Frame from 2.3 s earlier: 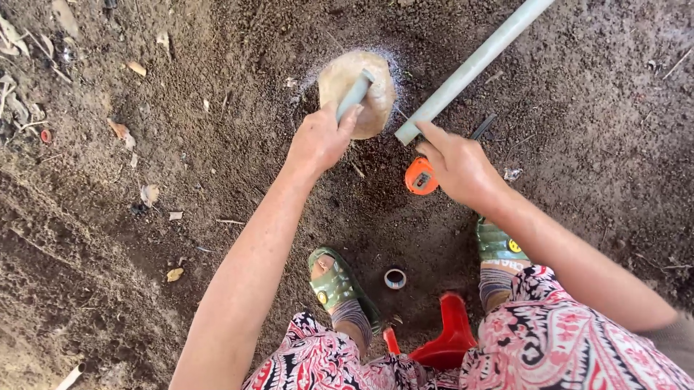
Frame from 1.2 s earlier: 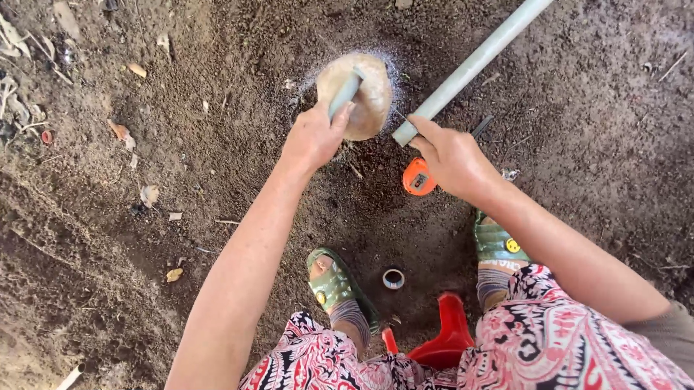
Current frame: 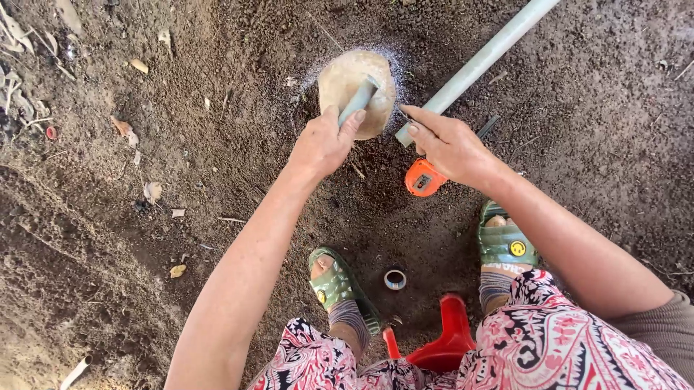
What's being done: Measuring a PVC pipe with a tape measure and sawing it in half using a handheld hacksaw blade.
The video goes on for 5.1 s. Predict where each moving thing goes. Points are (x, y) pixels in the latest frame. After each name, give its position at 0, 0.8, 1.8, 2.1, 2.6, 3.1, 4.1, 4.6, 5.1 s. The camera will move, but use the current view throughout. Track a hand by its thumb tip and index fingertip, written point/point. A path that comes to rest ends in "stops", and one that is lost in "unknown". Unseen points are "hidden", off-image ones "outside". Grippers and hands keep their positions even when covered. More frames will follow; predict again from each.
short grey PVC pipe: (356, 104) (353, 97) (350, 97) (351, 97) (365, 108) (362, 106) (356, 103) (339, 95) (360, 103)
hacksaw blade: (368, 81) (387, 90) (373, 75) (373, 75) (383, 86) (392, 99) (385, 92) (388, 105) (391, 97)
left hand: (362, 108)/(347, 127) (357, 104)/(341, 119) (355, 111)/(338, 117) (354, 107)/(339, 118) (362, 122)/(350, 135) (364, 120)/(352, 132) (358, 113)/(348, 125) (345, 103)/(333, 122) (362, 117)/(349, 133)
right hand: (415, 125)/(409, 111) (432, 152)/(422, 129) (417, 135)/(406, 113) (413, 133)/(403, 112) (418, 135)/(412, 114) (424, 133)/(414, 115) (427, 156)/(419, 130) (430, 160)/(426, 136) (439, 153)/(430, 129)

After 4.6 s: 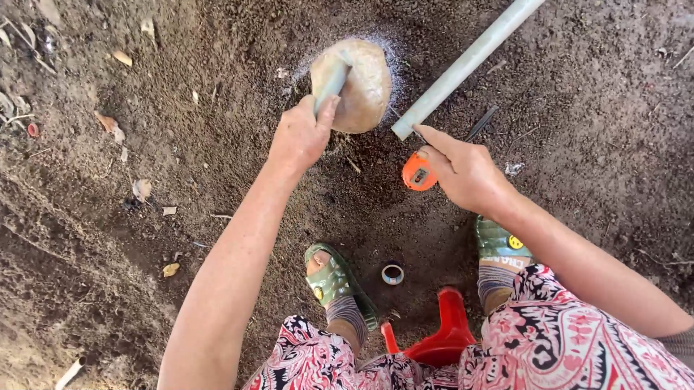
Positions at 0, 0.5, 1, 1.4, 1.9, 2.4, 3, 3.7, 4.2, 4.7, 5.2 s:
short grey PVC pipe: (331, 88) (353, 97) (351, 97) (323, 84) (341, 91) (343, 93) (357, 103) (350, 96) stops
hacksaw blade: (382, 97) (385, 89) (383, 87) (360, 79) (351, 61) (349, 60) (359, 67) (383, 91) stops
left hand: (337, 96)/(325, 116) (356, 110)/(343, 127) (358, 109)/(342, 123) (331, 96)/(322, 112) (345, 104)/(333, 117) (346, 106)/(334, 118) (358, 116)/(346, 127) (347, 111)/(340, 121) (350, 109)/(343, 123) (351, 109)/(341, 118) (351, 105)/(339, 114)
right hand: (427, 154)/(421, 129) (435, 146)/(425, 121) (423, 142)/(414, 118) (411, 142)/(405, 116) (402, 121)/(398, 96) (406, 119)/(401, 93) (407, 129)/(403, 103) (430, 153)/(426, 129) stops

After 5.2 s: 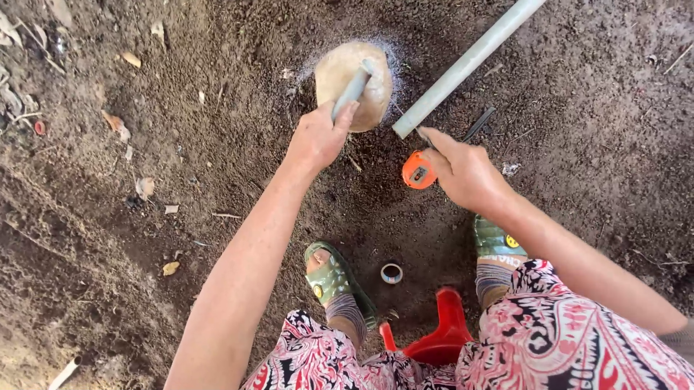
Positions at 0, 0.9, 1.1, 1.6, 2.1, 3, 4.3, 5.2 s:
hacksaw blade: (385, 92) (372, 81) (391, 104) (392, 110) (388, 100) (391, 83) (383, 87) (382, 89)
left hand: (355, 103)/(342, 113) (351, 100)/(337, 114) (349, 106)/(335, 119) (348, 115)/(327, 106) (351, 106)/(337, 92) (364, 106)/(341, 116) (355, 107)/(338, 113) (357, 101)/(343, 107)
right hand: (433, 153)/(425, 130) (414, 138)/(411, 119) (441, 162)/(437, 141) (447, 155)/(433, 141) (443, 154)/(435, 134) (435, 139)/(426, 122) (427, 141)/(416, 127) (411, 131)/(400, 121)

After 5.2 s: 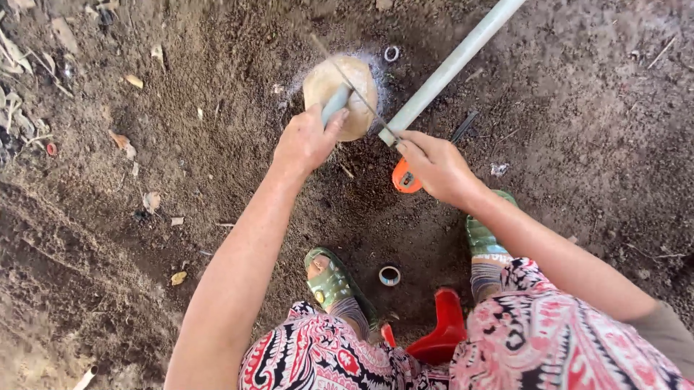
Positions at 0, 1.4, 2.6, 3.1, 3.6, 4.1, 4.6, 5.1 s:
short grey PVC pipe: (334, 106) (333, 101) (335, 111) (329, 122) stops
hacksaw blade: (362, 99) (366, 100) (400, 84) (373, 83) (355, 109) (326, 87) (321, 84) (327, 88)
left hand: (342, 110)/(329, 115) (343, 108)/(325, 112) (335, 118)/(326, 122) (345, 136)/(322, 125) (342, 136)/(319, 133) stops
right hand: (392, 138)/(382, 128) (404, 143)/(401, 131) (426, 134)/(426, 119) (424, 145)/(418, 126) (409, 153)/(402, 139) (376, 128)/(371, 117) (372, 132)/(367, 109) (376, 138)/(376, 124)

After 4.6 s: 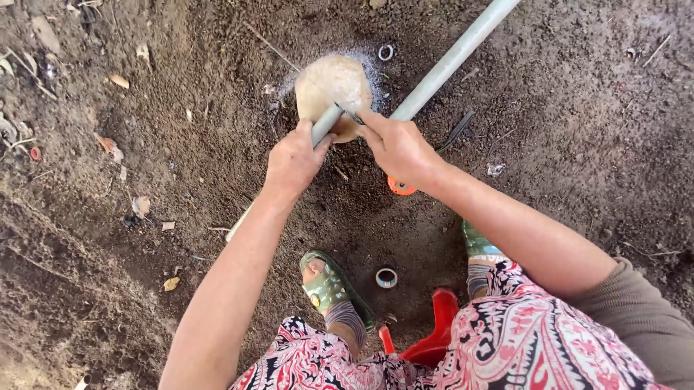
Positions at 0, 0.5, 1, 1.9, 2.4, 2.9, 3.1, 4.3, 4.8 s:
short grey PVC pipe: (324, 126) (323, 125) (318, 124) (316, 118) (287, 159) (287, 160) (287, 160) (133, 314) (122, 357)
hacksaw blade: (314, 85) (321, 89) (332, 88) (334, 94) (325, 82) (353, 102) (337, 88) (303, 160) (303, 160)
left hand: (334, 139)/(313, 136) (336, 139)/(313, 136) (333, 132)/(317, 137) (326, 126)/(308, 129) (333, 136)/(311, 131) (335, 136)/(311, 134) (334, 137)/(311, 133) (164, 314)/(151, 316) unknown
right hand: (368, 134)/(363, 110) (372, 140)/(372, 125) (399, 138)/(388, 128) (388, 142)/(383, 131) (377, 129)/(372, 120) (411, 150)/(405, 140) (396, 145)/(391, 131) (474, 163)/(474, 140) outside

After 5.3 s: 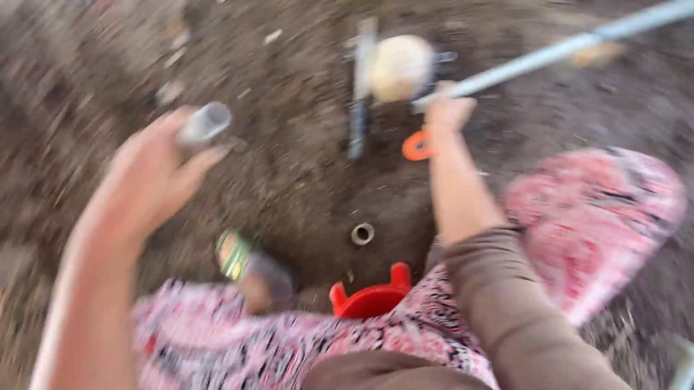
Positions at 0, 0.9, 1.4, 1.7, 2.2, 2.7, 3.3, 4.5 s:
short grey PVC pipe: (201, 128) (146, 182) (244, 141) (234, 135) (234, 136) (259, 129) (249, 134) (321, 149)
long grey PVC pipe: (558, 52) (528, 58) (553, 56) (544, 52) (540, 51) (553, 47) (543, 48) (453, 93)
left hand: (219, 158)/(207, 138) (236, 151)/(227, 124) (330, 125)/(326, 107) (323, 122)/(317, 109) (323, 118)/(319, 110) (371, 103)/(349, 96) (350, 131)/(331, 113) (328, 145)/(315, 119)
right hand: (443, 85)/(451, 99) (377, 76)/(381, 73) (393, 73)/(389, 69) (380, 79)/(385, 74) (383, 75)/(381, 73) (396, 70)/(389, 69) (390, 74)/(380, 73) (422, 91)/(423, 87)

